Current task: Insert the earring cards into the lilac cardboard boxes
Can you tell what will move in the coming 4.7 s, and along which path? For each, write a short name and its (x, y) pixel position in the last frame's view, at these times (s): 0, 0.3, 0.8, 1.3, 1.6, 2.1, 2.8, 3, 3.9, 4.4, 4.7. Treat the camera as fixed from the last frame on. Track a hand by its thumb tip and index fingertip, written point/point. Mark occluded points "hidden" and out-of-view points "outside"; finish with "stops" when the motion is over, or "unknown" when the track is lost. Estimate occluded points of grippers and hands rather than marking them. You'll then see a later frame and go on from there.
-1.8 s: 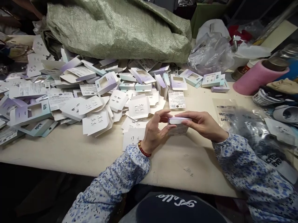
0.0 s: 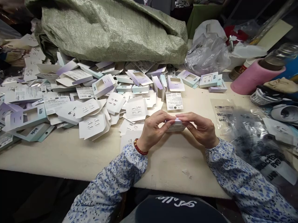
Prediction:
lilac kids box with earrings: (176, 125) (175, 124) (180, 114) (171, 115) (173, 117) (172, 121) (231, 71) stops
white earring card: (130, 142) (130, 142) (130, 142) (130, 142) (130, 142) (130, 142) (134, 145) (138, 146) (149, 138) (170, 115) (172, 115)
lilac kids window box: (189, 79) (189, 79) (189, 79) (189, 79) (189, 79) (189, 79) (189, 79) (189, 79) (195, 76) (172, 139) (172, 139)
left hand: (175, 122)/(177, 120) (168, 126)/(177, 119) (164, 122)/(166, 116) (170, 124)/(168, 121) (168, 122)/(170, 119) (170, 124)/(170, 123) (138, 145)/(137, 133) (140, 157)/(136, 137) (142, 146)/(147, 142) (160, 111)/(157, 106) (165, 114)/(165, 118)
right hand: (184, 124)/(178, 120) (183, 127)/(178, 122) (186, 129)/(182, 128) (178, 124)/(177, 124) (180, 125)/(179, 125) (179, 130)/(179, 129) (204, 99)/(201, 101) (189, 105)/(189, 106) (191, 89)/(196, 83) (180, 117)/(179, 116) (182, 116)/(184, 117)

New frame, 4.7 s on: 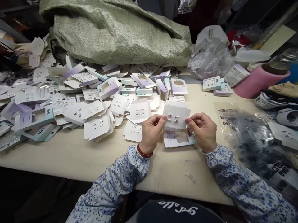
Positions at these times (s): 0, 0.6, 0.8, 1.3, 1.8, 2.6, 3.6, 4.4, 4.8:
white earring card: (176, 117) (176, 119) (180, 121) (180, 129) (184, 121) (175, 122) (177, 121) (194, 111) (202, 108)
left hand: (169, 117)/(169, 120) (171, 118)/(169, 122) (172, 120)/(172, 123) (174, 123)/(175, 127) (178, 126)/(173, 126) (172, 119)/(165, 128) (181, 139)/(173, 109) (185, 140)/(175, 108) (167, 143)/(175, 134)
right hand: (186, 119)/(188, 120) (183, 122)/(183, 123) (181, 122)/(184, 119) (178, 126)/(183, 118) (189, 117)/(190, 117) (182, 123)/(185, 130) (184, 122)/(188, 129) (188, 124)/(198, 104) (196, 118)/(206, 101)

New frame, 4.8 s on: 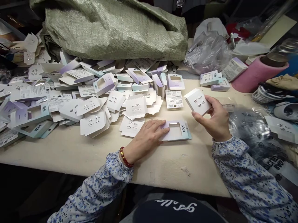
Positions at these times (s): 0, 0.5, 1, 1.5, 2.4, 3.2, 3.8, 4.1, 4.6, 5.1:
white earring card: (198, 102) (221, 51) (190, 139) (185, 141) (189, 132) hidden hidden hidden hidden hidden
lilac kids window box: (176, 130) (182, 130) (167, 121) (168, 125) (179, 120) (168, 122) (167, 117) stops
left hand: (163, 138)/(171, 128) (169, 126)/(173, 123) (162, 123)/(162, 122) (162, 134)/(163, 127) (172, 129)/(175, 131) (165, 121)/(163, 122) (164, 116)/(165, 114) (163, 118)/(167, 113) (162, 116)/(166, 108) (164, 119)/(163, 118)
right hand: (192, 112)/(202, 95) (226, 53)/(203, 61) (196, 156)/(193, 127) (188, 149)/(186, 127) (180, 133)/(191, 122) (174, 119)/(173, 118) (182, 116)/(180, 114) (183, 115)/(181, 116) (179, 115)/(177, 112) (177, 119)/(178, 115)

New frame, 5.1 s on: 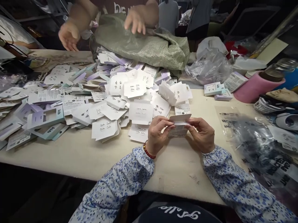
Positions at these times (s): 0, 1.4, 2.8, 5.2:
lilac kids window box: (179, 126) (179, 130) (183, 127) (216, 84)
left hand: (174, 126)/(173, 125) (173, 125)/(177, 123) (174, 127)/(175, 128) (176, 132)/(177, 136)
right hand: (186, 126)/(187, 122) (187, 125)/(183, 121) (191, 134)/(189, 132) unknown

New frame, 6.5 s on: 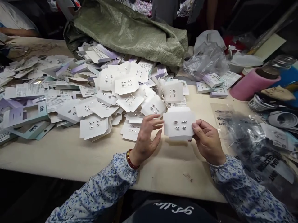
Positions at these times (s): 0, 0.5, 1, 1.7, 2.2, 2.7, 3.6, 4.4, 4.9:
white earring card: (179, 123) (180, 126) (178, 130) (189, 125) (213, 110) (214, 111) (216, 112) (210, 123) (193, 150)
lilac kids window box: hidden hidden hidden hidden (182, 87) (181, 97) (194, 129) (177, 145) (179, 135)
left hand: (161, 130)/(164, 123) (175, 130)/(171, 140) (180, 148)/(171, 116) (187, 136)/(185, 114) (183, 106)/(183, 102) (171, 88)/(173, 89) (184, 117)/(183, 122) (176, 157)/(178, 140) (169, 141)/(178, 133)
right hand: (192, 123)/(190, 128) (188, 127)/(192, 122) (186, 130)/(185, 135) (182, 132)/(192, 118) (204, 118)/(216, 107) unknown

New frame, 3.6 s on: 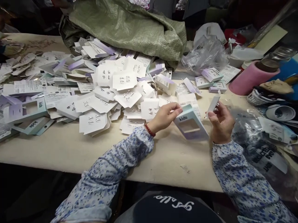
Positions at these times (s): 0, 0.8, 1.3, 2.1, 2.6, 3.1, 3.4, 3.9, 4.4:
white earring card: (213, 107) (206, 117) (190, 144) (189, 137) (192, 133) (195, 129) (190, 120) hidden hidden
lilac kids window box: (191, 123) (175, 138) (176, 129) (177, 124) (181, 122) (183, 119) (185, 117) (182, 113) (177, 112)
left hand: (181, 111)/(180, 116) (173, 150)/(176, 134) (166, 135)/(175, 127) (182, 143)/(181, 131) (175, 131)/(173, 123) (171, 126)/(177, 121) (174, 126)/(180, 123) (173, 119)/(179, 117) (168, 114)/(172, 114)
right hand: (208, 112)/(214, 99) (205, 131)/(208, 109) (193, 155)/(191, 134) (192, 148)/(193, 129) (192, 144)/(194, 127) (190, 137)/(204, 131) (180, 125)/(210, 122) (170, 118)/(193, 109) (174, 105)/(185, 106)

